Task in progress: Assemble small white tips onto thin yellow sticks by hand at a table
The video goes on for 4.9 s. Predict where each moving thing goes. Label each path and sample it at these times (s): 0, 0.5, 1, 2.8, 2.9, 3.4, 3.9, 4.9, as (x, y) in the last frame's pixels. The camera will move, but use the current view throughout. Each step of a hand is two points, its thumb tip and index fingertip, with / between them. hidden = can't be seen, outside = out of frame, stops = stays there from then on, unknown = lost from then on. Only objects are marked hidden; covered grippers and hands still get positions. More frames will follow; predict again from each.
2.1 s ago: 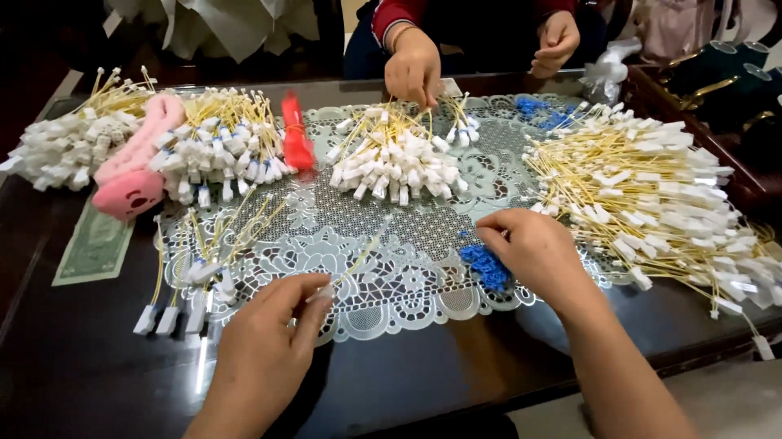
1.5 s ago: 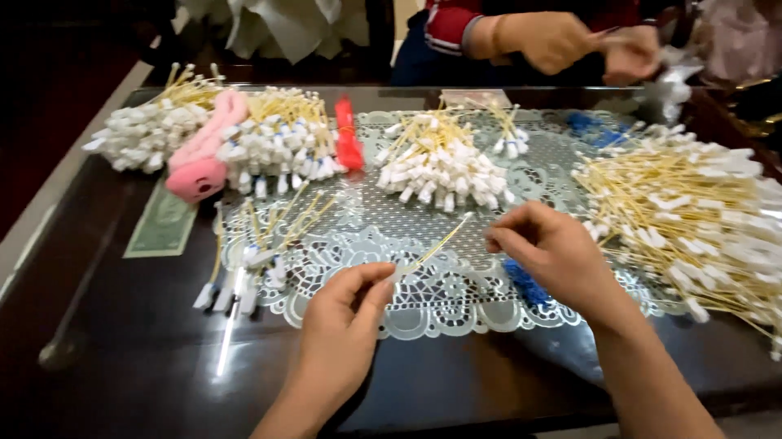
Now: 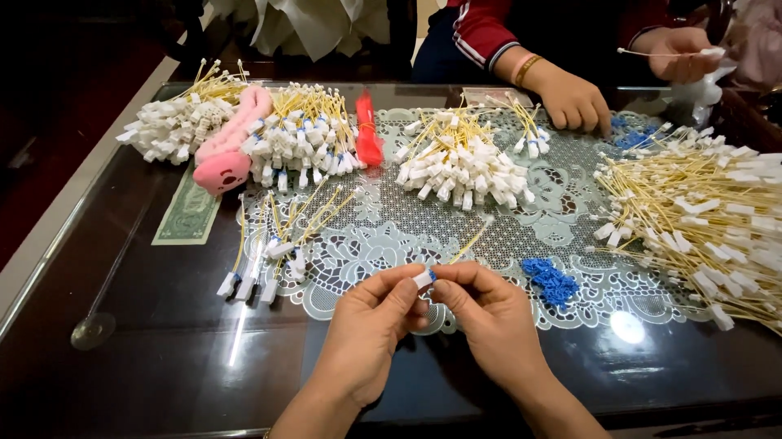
small bunch of yellow wires with white connectors: hidden hidden hidden (422, 127) (420, 123) (380, 188) (392, 281) (392, 281)
left hand: (414, 284)/(424, 272) (411, 288)/(419, 273) (374, 264)/(375, 246) (399, 154)/(405, 160) (396, 147)/(403, 158) (350, 206)/(362, 197) (372, 234)/(371, 227) (397, 136)/(394, 160)
right hand: (440, 286)/(432, 275) (437, 296)/(424, 281) (432, 306)/(421, 273) unknown

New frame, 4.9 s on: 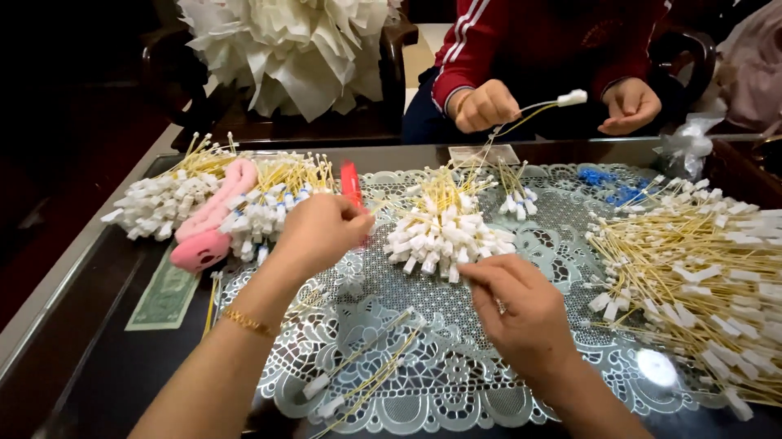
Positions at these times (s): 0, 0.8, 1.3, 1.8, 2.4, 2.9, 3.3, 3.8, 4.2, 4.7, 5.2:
yellow wire with white connector: hidden hidden (412, 327) (464, 373) (454, 384) (404, 364) (463, 336) (474, 318) (490, 302) (490, 317) (507, 333)
left hand: (366, 221)/(365, 244) (308, 350)/(316, 333) (328, 396)/(337, 362) (327, 398)/(329, 377) (460, 437)/(480, 432) (421, 405)/(441, 404) (428, 376)/(439, 353) (448, 343)/(452, 330) (459, 313)/(469, 307) (456, 331)/(469, 321) (475, 356)/(490, 340)
right hand: (470, 287)/(462, 266) (445, 236)/(452, 235) (443, 390)/(445, 374) (539, 414)/(535, 422) outside (568, 393)/(565, 374) (547, 337)/(547, 343) (536, 326)/(537, 326) (530, 329)/(529, 322) (527, 328)/(530, 325) (530, 330)/(530, 331)

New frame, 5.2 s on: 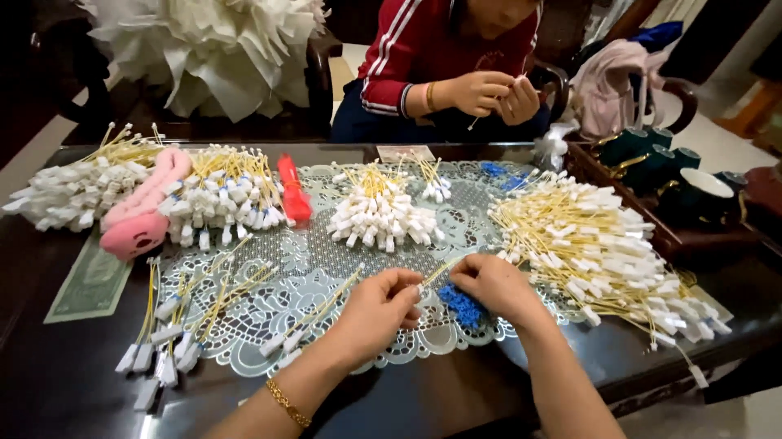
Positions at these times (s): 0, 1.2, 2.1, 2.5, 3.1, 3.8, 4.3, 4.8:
yellow wire with white connector: (437, 272) (420, 285) (422, 290) (420, 292) (420, 294) (416, 284) (414, 280) (443, 281)
left hand: (415, 291)/(425, 281) (410, 282)/(419, 280) (410, 285)/(416, 283) (409, 285)/(416, 285) (413, 288)/(419, 288) (403, 280)/(409, 278) stops
right hand: (454, 278)/(454, 281) (434, 280)/(429, 274) (421, 293)/(430, 269) (422, 299)/(430, 267) (420, 301)/(431, 267) (428, 294)/(419, 277) (424, 299)/(416, 274) (433, 292)/(415, 274)

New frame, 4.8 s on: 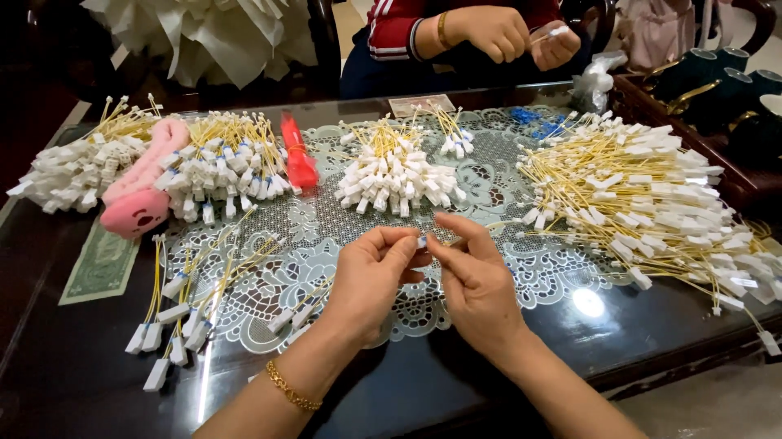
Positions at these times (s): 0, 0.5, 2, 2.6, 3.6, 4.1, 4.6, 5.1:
yellow wire with white connector: hidden (312, 353) (443, 232) (449, 218) (432, 242) (428, 241) (447, 234) (445, 234)
left hand: (414, 239)/(419, 235) (212, 273)/(211, 265) (411, 251)/(415, 238) (412, 249)/(408, 232) (416, 245)/(424, 240) (408, 240)/(419, 238) stops
right hand: (445, 255)/(423, 235) (487, 267)/(471, 250) (468, 245)/(470, 244) (453, 245)/(453, 237) (437, 239)/(437, 233) (434, 247)/(432, 235) (426, 248)/(426, 237) (429, 251)/(422, 238)

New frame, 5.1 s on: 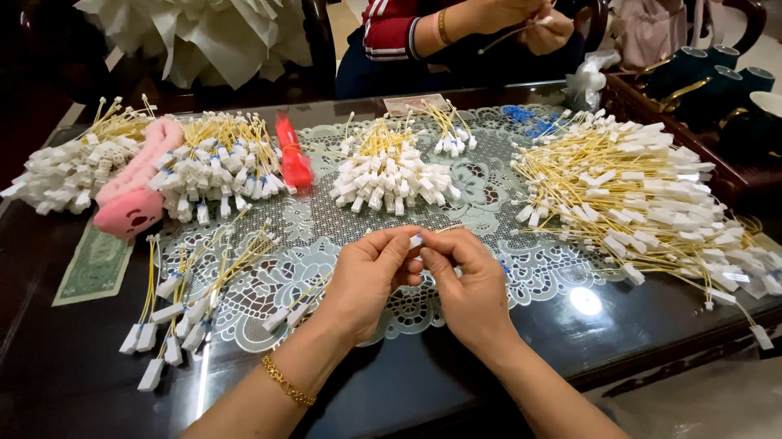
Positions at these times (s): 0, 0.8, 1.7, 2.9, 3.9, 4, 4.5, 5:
bunch of yellow wires with white and blue connectors: (178, 305) (178, 305) (169, 304) (104, 351) stops
yellow wire with white connector: hidden hidden hidden hidden (449, 223) (448, 223) (447, 221) (428, 250)
left hand: (406, 236)/(420, 233) (182, 306)/(173, 294) (210, 307)/(180, 297) (279, 323)/(272, 311) (404, 245)/(403, 234) (399, 247)/(400, 235) (397, 249)/(398, 237) (405, 258)/(409, 246)
right hand: (426, 247)/(419, 234) (428, 266)/(418, 252) (424, 272)/(414, 260) (495, 317)/(486, 308) (508, 259)/(501, 251) (494, 250)/(489, 244) (469, 245)/(472, 241) (443, 250)/(435, 238)

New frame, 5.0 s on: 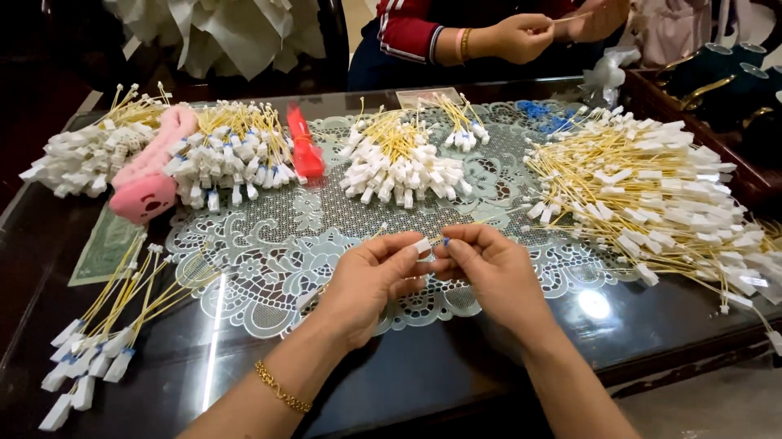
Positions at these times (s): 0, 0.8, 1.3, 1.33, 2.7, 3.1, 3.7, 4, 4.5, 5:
yellow wire with white connector: (439, 241) (454, 241) (456, 237) (457, 237) (146, 251) (168, 299) stops
small blue clip: (446, 241) (439, 248) (434, 246) (434, 247) hidden hidden (165, 326) stops
yellow wire with white connector: hidden hidden hidden hidden (341, 271) (341, 271) (349, 223) (432, 207) (435, 214) (441, 219)
left hand: (414, 249)/(419, 238) (427, 258)/(429, 244) (423, 256)/(423, 242) (423, 256)/(423, 242) (138, 296)/(134, 274) (252, 310)/(249, 285) (327, 256)/(322, 243) (397, 249)/(392, 236) (397, 249)/(394, 241) (397, 251)/(395, 242)
right hand: (453, 242)/(445, 230) (447, 251)/(442, 243) (442, 258)/(436, 243) (442, 258)/(436, 242) (445, 293)/(434, 266) (459, 303)/(449, 287) (508, 246)/(506, 238) (476, 240)/(478, 241) (472, 237)/(473, 236) (462, 243)/(471, 243)

